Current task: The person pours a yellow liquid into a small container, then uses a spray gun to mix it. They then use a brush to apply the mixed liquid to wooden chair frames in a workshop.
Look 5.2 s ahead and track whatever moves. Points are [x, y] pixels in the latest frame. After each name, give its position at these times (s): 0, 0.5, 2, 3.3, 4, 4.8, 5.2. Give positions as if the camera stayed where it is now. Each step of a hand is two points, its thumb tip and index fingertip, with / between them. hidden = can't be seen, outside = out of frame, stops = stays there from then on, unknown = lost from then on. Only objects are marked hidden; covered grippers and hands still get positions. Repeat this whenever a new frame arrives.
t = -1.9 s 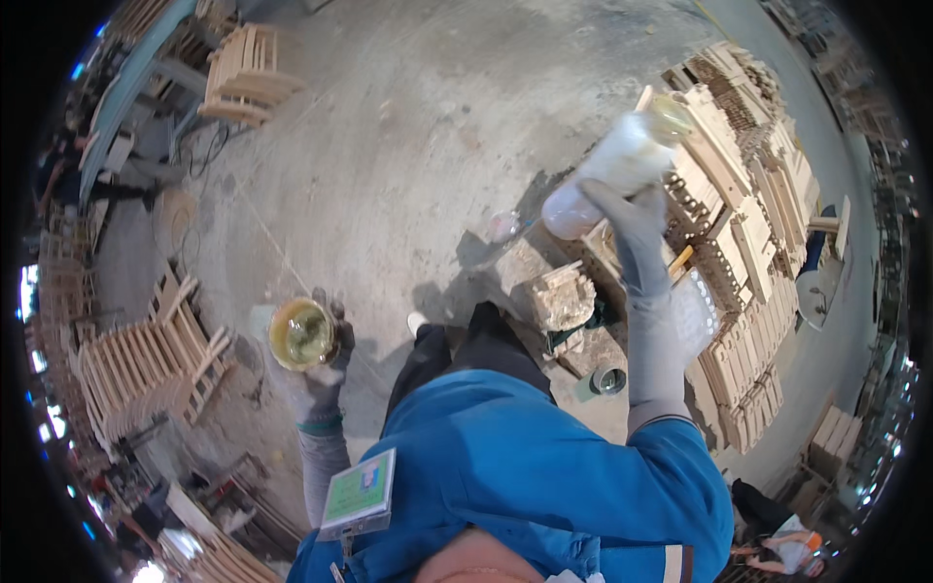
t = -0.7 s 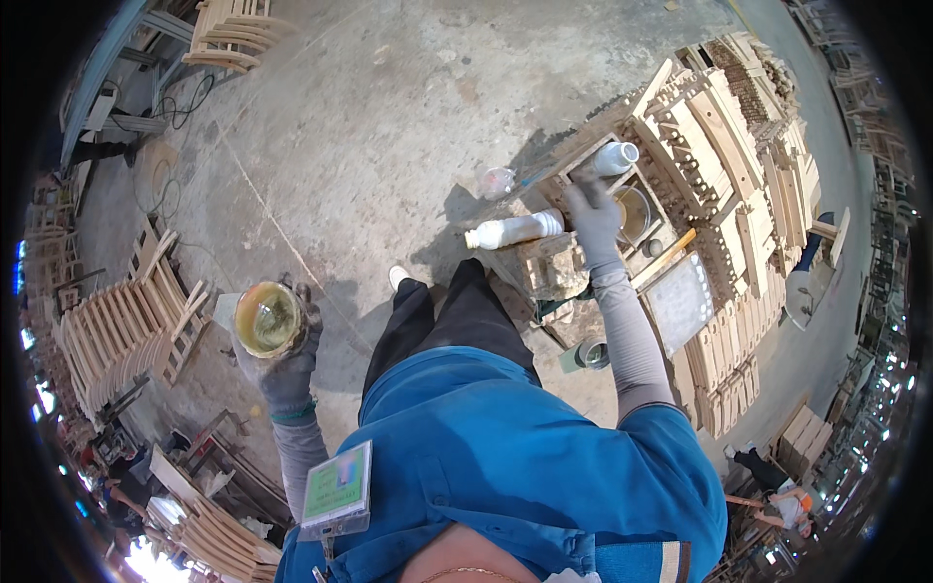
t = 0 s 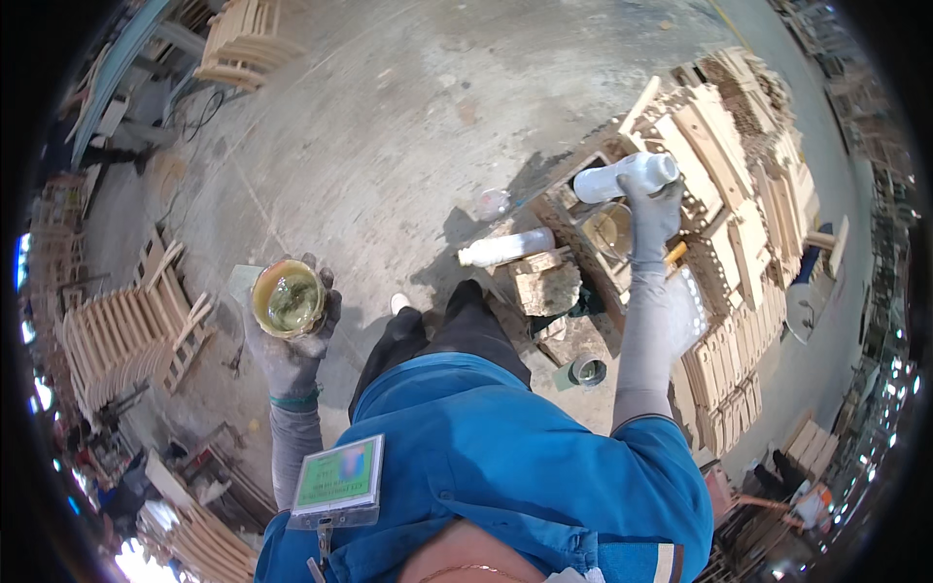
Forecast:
crusty mixing cup with flat base plate: [289, 300] [304, 261] [279, 332] [292, 328] [307, 316] [318, 328] [291, 331]
white translucent plastic bottle: [624, 178] [762, 170] outside outside outside [482, 350] [523, 288]
left hand: [257, 289]/[288, 267] [294, 289]/[302, 219] [195, 257]/[249, 241] [205, 270]/[289, 231] [209, 239]/[307, 211] [220, 245]/[331, 226] [198, 259]/[294, 251]
right hand: [622, 179]/[663, 165] [672, 205]/[768, 144] [508, 485]/outside unknown

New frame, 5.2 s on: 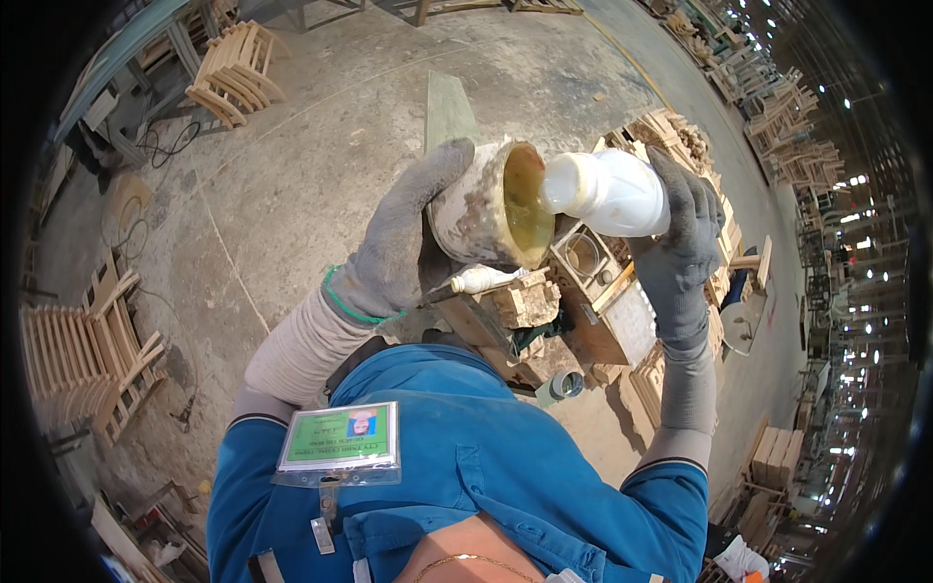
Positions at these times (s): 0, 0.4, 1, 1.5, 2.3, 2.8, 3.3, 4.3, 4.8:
crusty mixing cup with flat base plate: [493, 206] [489, 185] [521, 165] [404, 184] [331, 214] [252, 356] [257, 347] [182, 392] [180, 387]
clear plastic bottle of yellow liquid: [483, 278] [483, 278] [483, 278] [483, 278] [483, 278] [492, 252] [476, 229] [106, 211] hidden
white translucent plastic bottle: [615, 192] [609, 202] [610, 208] [599, 197] [563, 217] stops
left hand: [436, 136]/[516, 153] [430, 118]/[507, 142] [496, 135]/[506, 134] [422, 179]/[389, 167] [381, 221]/[304, 194] [233, 385]/[211, 327] [266, 365]/[248, 328] [154, 425]/[160, 350] [144, 399]/[146, 362]
right hand: [633, 211]/[654, 156] [639, 213]/[646, 167] [615, 246]/[609, 171] [590, 190]/[615, 183] [519, 251]/[522, 229] [487, 281]/[482, 273] [480, 262]/[464, 227] unknown

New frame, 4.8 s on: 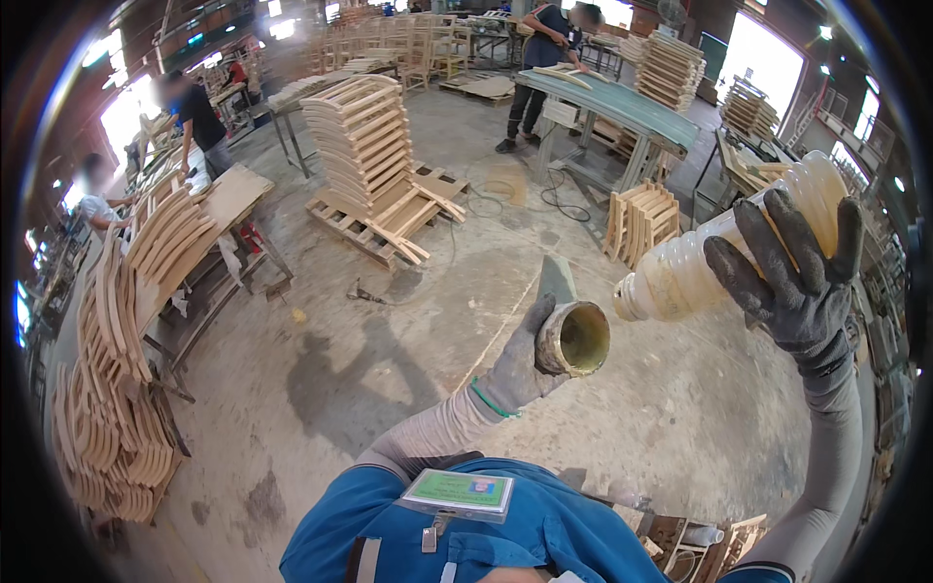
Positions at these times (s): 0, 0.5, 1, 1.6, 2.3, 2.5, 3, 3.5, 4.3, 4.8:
crusty mixing cup with flat base plate: [574, 338] [559, 347] [547, 346] [557, 349] [564, 352] [565, 359] [566, 366] stops
clear plastic bottle of yellow liquid: [732, 245] [710, 237] [696, 231] [686, 246] [684, 247] [685, 255] [686, 275] [697, 281] [704, 289] [703, 298]
left hand: [546, 303]/[582, 305] [522, 313]/[561, 310] [511, 314]/[549, 304] [528, 318]/[559, 310] [533, 320]/[564, 314] [532, 324]/[560, 317] [533, 336]/[561, 323] [530, 341]/[559, 327] stops
right hand: [740, 255]/[715, 244] [721, 234]/[689, 235] [717, 227]/[670, 229] [701, 248]/[656, 238] [709, 255]/[673, 251] [713, 263]/[685, 258] [730, 260]/[706, 254] [748, 268]/[729, 253] [758, 274]/[747, 249] [765, 283]/[756, 252]

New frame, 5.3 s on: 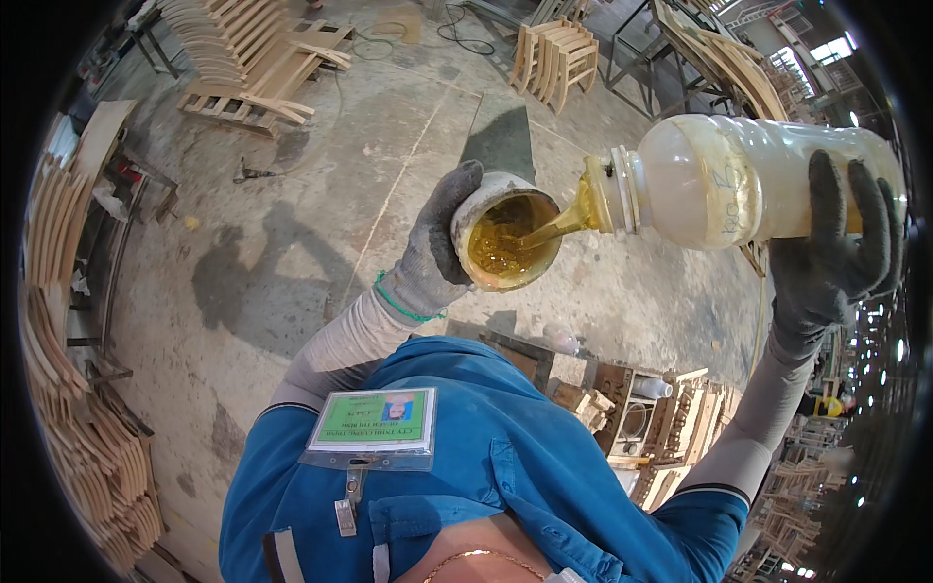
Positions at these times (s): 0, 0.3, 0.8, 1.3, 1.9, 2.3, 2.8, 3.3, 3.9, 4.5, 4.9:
crusty mixing cup with flat base plate: [506, 233] [511, 230] [552, 218] [585, 254] [580, 279] [513, 256] [468, 257] [237, 244] [142, 194] [112, 178] [111, 195]
clear plastic bottle of yellow liquid: [751, 182] [705, 207] [654, 245] [631, 313] [711, 392] [662, 398] hidden hidden hidden hidden hidden
left hand: [451, 191]/[493, 170] [476, 228]/[487, 164] [529, 178]/[568, 169] [561, 205]/[598, 228] [578, 306]/[583, 260] [504, 238]/[519, 235] [457, 276]/[448, 236] [207, 258]/[208, 248] [143, 232]/[147, 223] [112, 212]/[113, 203] [110, 226]/[111, 219]
right hand: [781, 180]/[808, 147] [732, 221]/[742, 172] [692, 291]/[702, 225] [645, 374]/[644, 309] [700, 399]/[711, 388] [651, 389]/[666, 394] [652, 369]/[673, 378] [478, 226]/[497, 211] [290, 166]/[297, 154] [224, 134]/[227, 134] [204, 194]/[211, 193]

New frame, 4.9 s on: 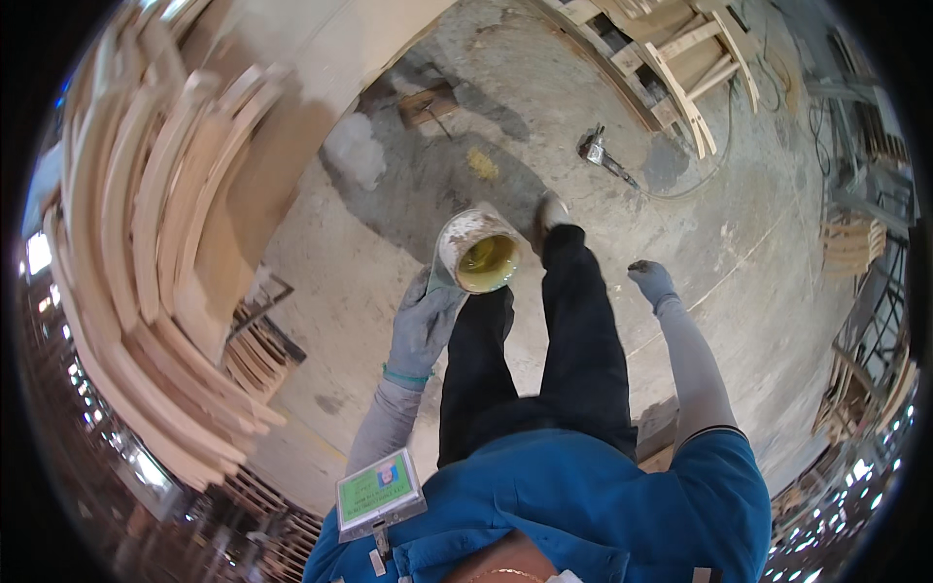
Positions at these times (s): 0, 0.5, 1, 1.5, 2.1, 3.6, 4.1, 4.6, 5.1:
crusty mixing cup with flat base plate: [480, 252] [489, 157] [516, 157] stops
metal pneumatic gun with red label: [596, 150] [596, 150] [600, 156] [602, 153] [602, 155] [570, 199] [552, 207] [540, 191] [533, 198]
thin metal mixing rod: [439, 122] [439, 122] [439, 122] [439, 122] [424, 117] [525, 168] [524, 166] stops
left hand: [449, 302]/[456, 289] [464, 193]/[468, 182] [505, 182]/[506, 178] [494, 164]/[486, 167] [428, 125]/[429, 127] [526, 171]/[532, 174] stops
right hand: [627, 273]/[629, 267] [583, 187]/[592, 180] [618, 168]/[635, 158] [617, 172]/[627, 157] [609, 166]/[615, 150] [568, 212]/[576, 191] [556, 217]/[560, 200] [540, 202]/[553, 194] [540, 205]/[552, 199]

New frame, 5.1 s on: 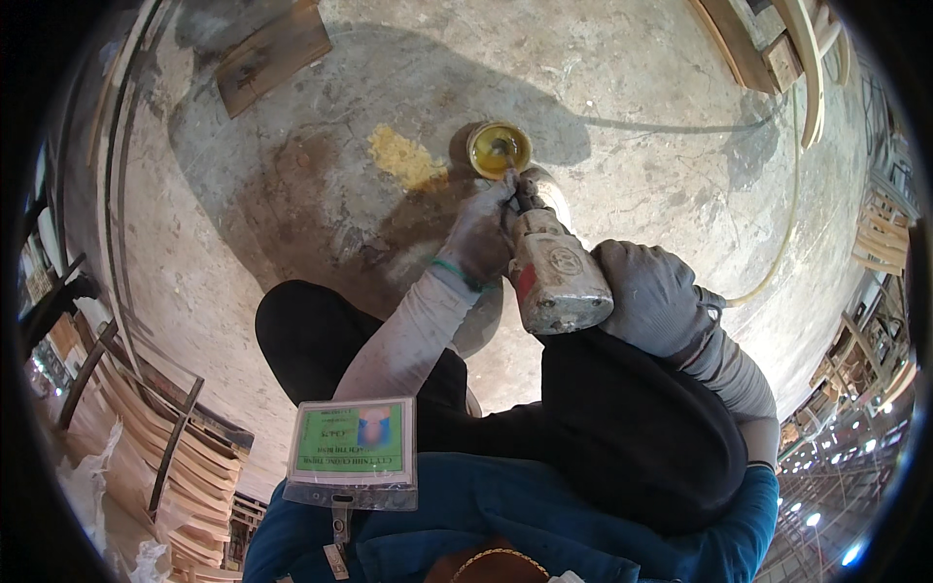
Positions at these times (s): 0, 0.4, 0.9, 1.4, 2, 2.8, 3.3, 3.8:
left hand: [502, 174]/[525, 183] [498, 173]/[520, 188] [504, 190]/[517, 186] [528, 224]/[523, 194] [505, 193]/[517, 187] [515, 183]/[542, 193] [499, 173]/[524, 179] [497, 185]/[515, 194]

